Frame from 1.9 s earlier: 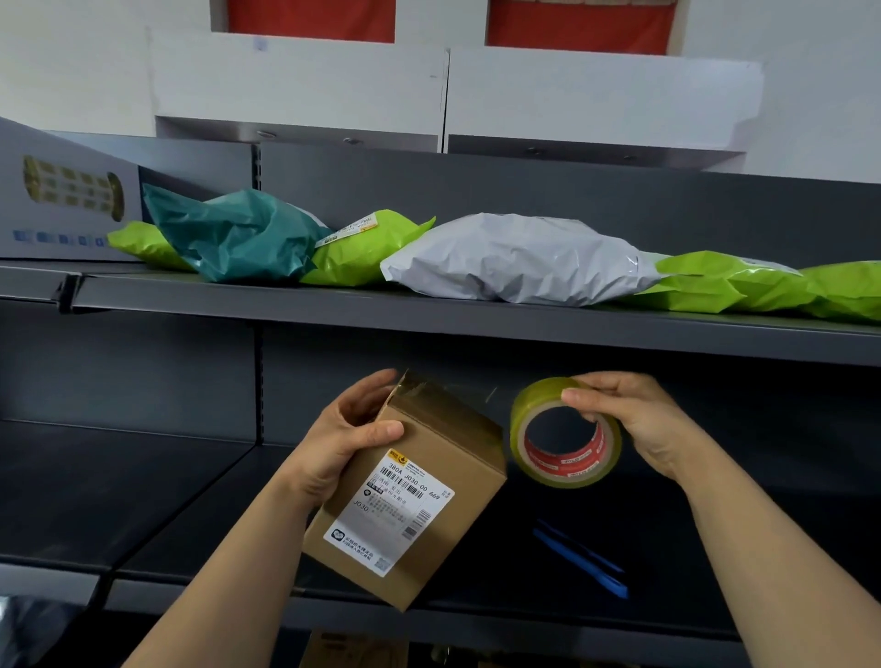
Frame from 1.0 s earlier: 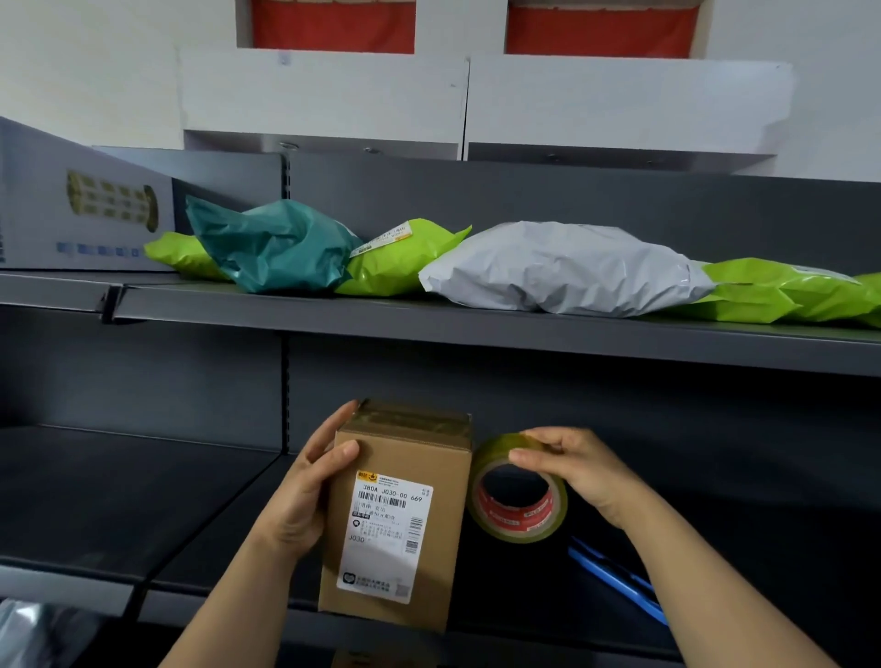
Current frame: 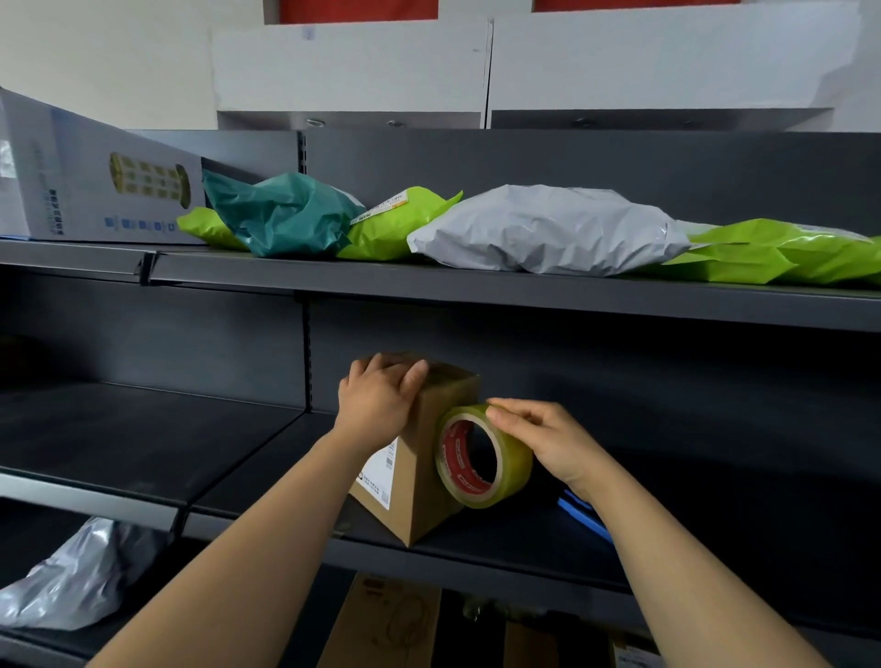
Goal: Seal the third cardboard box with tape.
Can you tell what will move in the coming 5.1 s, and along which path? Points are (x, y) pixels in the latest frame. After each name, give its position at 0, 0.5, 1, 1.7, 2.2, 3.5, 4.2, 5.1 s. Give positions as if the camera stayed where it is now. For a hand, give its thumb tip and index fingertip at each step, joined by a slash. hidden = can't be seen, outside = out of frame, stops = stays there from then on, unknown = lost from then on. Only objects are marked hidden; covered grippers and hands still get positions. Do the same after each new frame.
cardboard box with white shipping label: (414, 452) (416, 447) (418, 442) (424, 431) stops
yellowish tape roll with red core: (483, 456) (483, 456) (481, 456) (477, 450) (454, 457) (420, 451) (411, 461) (318, 477)
blue and black utility knife: (588, 516) (588, 516) (584, 508) (551, 411) (533, 390) (537, 504) stops
left hand: (425, 363)/(424, 359) (431, 393)/(429, 366) (422, 390)/(418, 363) (441, 380)/(408, 408) (457, 408)/(437, 409) (426, 392)/(420, 402) (440, 397)/(413, 405) (318, 435)/(316, 444)
right hand: (485, 410)/(482, 399) (553, 422)/(540, 431) (578, 524)/(575, 493) (550, 415)/(528, 391) (541, 406)/(518, 367) (516, 450)/(513, 428) (454, 381)/(427, 375) (453, 384)/(433, 371)

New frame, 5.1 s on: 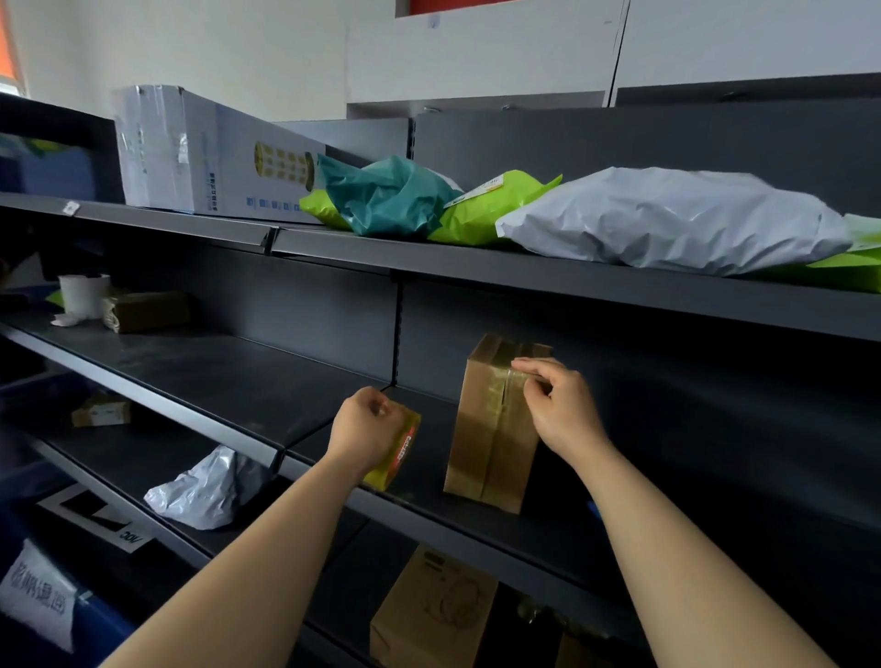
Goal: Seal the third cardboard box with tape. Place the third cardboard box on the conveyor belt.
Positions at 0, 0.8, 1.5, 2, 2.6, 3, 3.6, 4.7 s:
cardboard box with white shipping label: (496, 424) (496, 424) (491, 420) (502, 421) (552, 425) (549, 424) (533, 439) (685, 605)
yellowish tape roll with red core: (390, 445) (373, 416) (375, 424) stops
left hand: (394, 407)/(391, 414) (392, 423)/(392, 406) (499, 386)/(493, 352) (459, 427)/(477, 402) (501, 397)/(497, 380) (504, 402)/(506, 410) (484, 416)/(483, 399) (611, 601)/(598, 514)
right hand: (530, 377)/(511, 361) (508, 380)/(503, 361) (512, 374)/(504, 360) (519, 393)/(522, 360) (569, 406)/(629, 380) (576, 409)/(648, 376) (576, 420)/(580, 408) outside/(846, 618)

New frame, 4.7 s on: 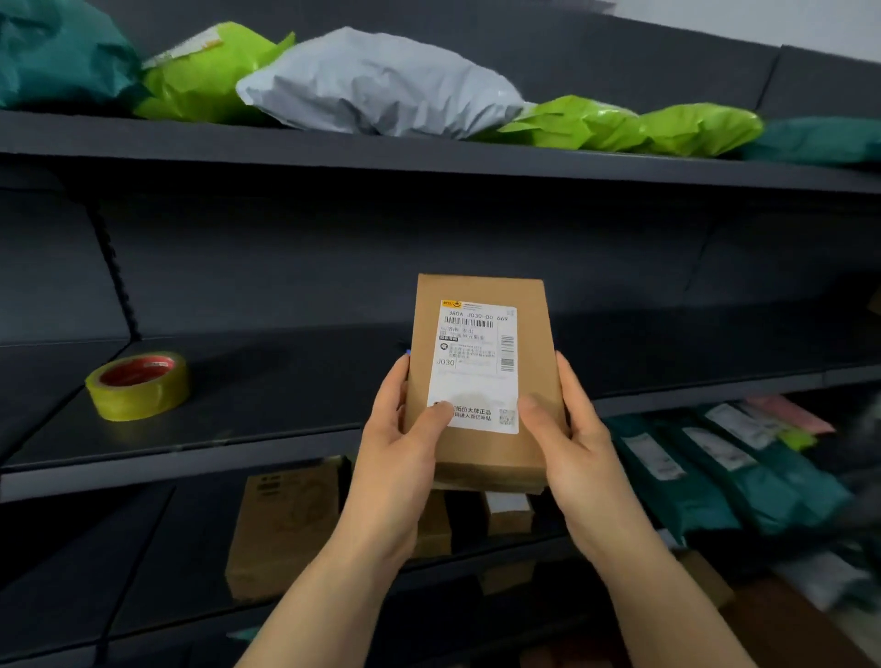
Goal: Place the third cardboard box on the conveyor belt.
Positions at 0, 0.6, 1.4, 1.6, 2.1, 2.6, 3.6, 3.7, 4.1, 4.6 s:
cardboard box with white shipping label: (482, 381) outside hidden hidden hidden hidden hidden hidden hidden hidden
left hand: (445, 397)/(420, 345) outside unknown
right hand: (522, 395)/(554, 340) outside unknown

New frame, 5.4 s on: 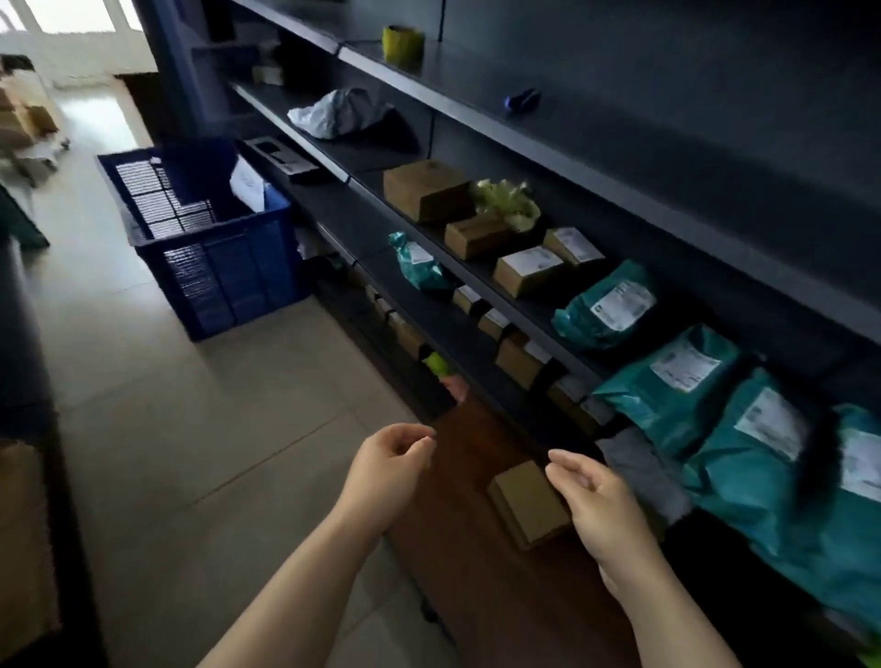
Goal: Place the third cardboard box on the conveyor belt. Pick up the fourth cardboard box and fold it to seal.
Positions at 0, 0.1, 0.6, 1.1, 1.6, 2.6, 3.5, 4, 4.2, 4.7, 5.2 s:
small plain cardboard box with flaps: (530, 503) (530, 503) (530, 503) (533, 501) (514, 447) (415, 195) (323, 59) outside outside (412, 5) (411, 32)
left hand: (428, 436)/(440, 436) (448, 427)/(457, 428) (514, 444)/(517, 446) (518, 465)/(512, 464) (489, 415)/(478, 416) (355, 162)/(362, 178) (282, 40)/(297, 49) outside outside outside (412, 9)/(411, 8)
right hand: (548, 464)/(545, 449) (566, 474)/(562, 461) (579, 497)/(579, 497) (552, 508)/(570, 514) (551, 445)/(549, 439) (487, 172)/(477, 166) (394, 53)/(419, 39) outside/(412, 13) (404, 1)/(413, 9) outside outside

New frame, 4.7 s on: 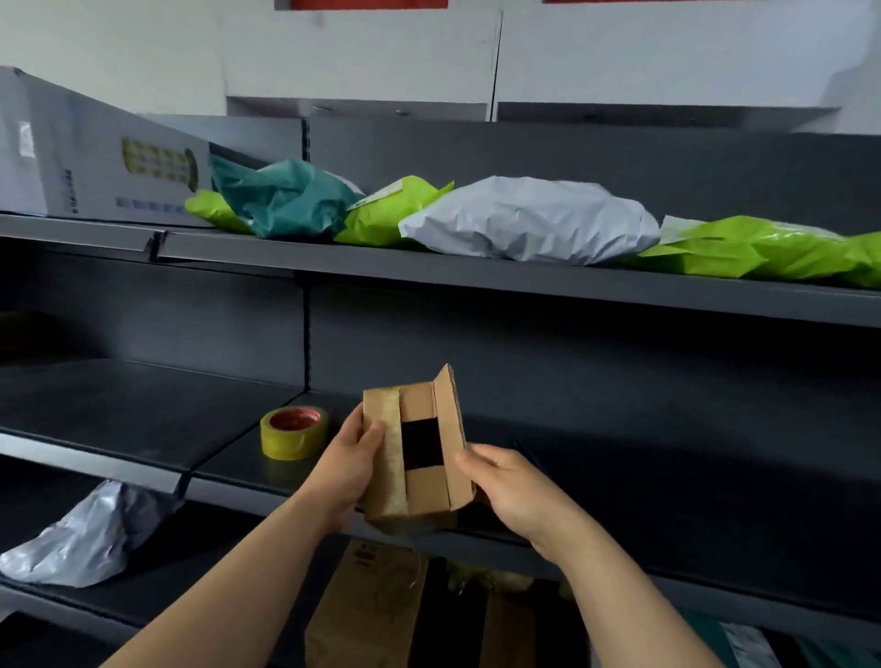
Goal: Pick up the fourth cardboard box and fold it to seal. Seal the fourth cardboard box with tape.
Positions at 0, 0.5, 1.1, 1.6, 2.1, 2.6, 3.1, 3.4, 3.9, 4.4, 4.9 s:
yellowish tape roll with red core: (295, 432) (295, 432) (295, 432) (295, 432) (295, 432) (295, 432) (298, 428) (292, 422) (287, 433) (291, 455) (288, 470)
small plain cardboard box with flaps: (414, 452) (405, 477) (432, 465) (432, 460) (431, 451) stops
left hand: (379, 419)/(382, 401) (392, 444)/(349, 417) (421, 427)/(392, 400) (406, 419)/(379, 402) (370, 398)/(361, 396) (248, 422)/(254, 412) (285, 432)/(295, 428) (271, 417)/(275, 412) (249, 431)/(260, 417) (254, 463)/(253, 460) (255, 456)/(253, 451)
right hand: (459, 446)/(451, 436) (412, 432)/(413, 413) (480, 469)/(455, 417) (455, 442)/(456, 413) (452, 388)/(448, 367) (319, 424)/(316, 403) (341, 453)/(340, 431) (314, 434)/(331, 405) (263, 455)/(271, 421) (264, 495)/(269, 466) (283, 481)/(298, 445)

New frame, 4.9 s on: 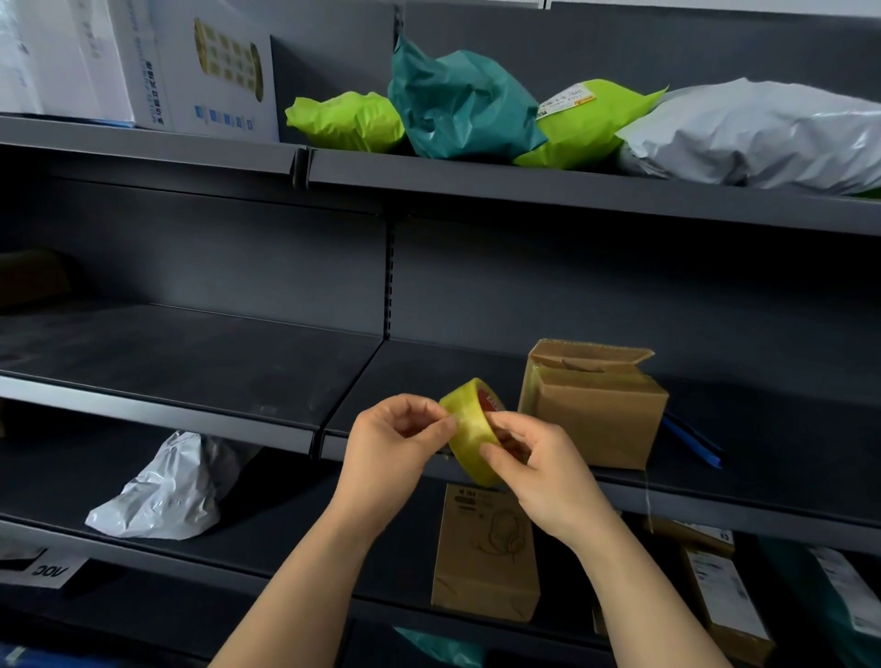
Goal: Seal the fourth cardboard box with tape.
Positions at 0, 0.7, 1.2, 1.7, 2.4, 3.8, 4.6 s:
yellowish tape roll with red core: (475, 431) (461, 435) (478, 419) (531, 393) (635, 307) (582, 334) (586, 330)
left hand: (453, 418)/(449, 412) (422, 385)/(427, 394) (422, 374)/(428, 385) (435, 347)/(440, 357) (531, 298)/(532, 306) (524, 373)/(532, 383) (518, 394)/(507, 374)
right hand: (479, 444)/(478, 403) (453, 451)/(455, 421) (482, 454)/(491, 407) (544, 422)/(555, 368) (650, 327)/(649, 275) (601, 338)/(601, 286) (595, 342)/(603, 281)

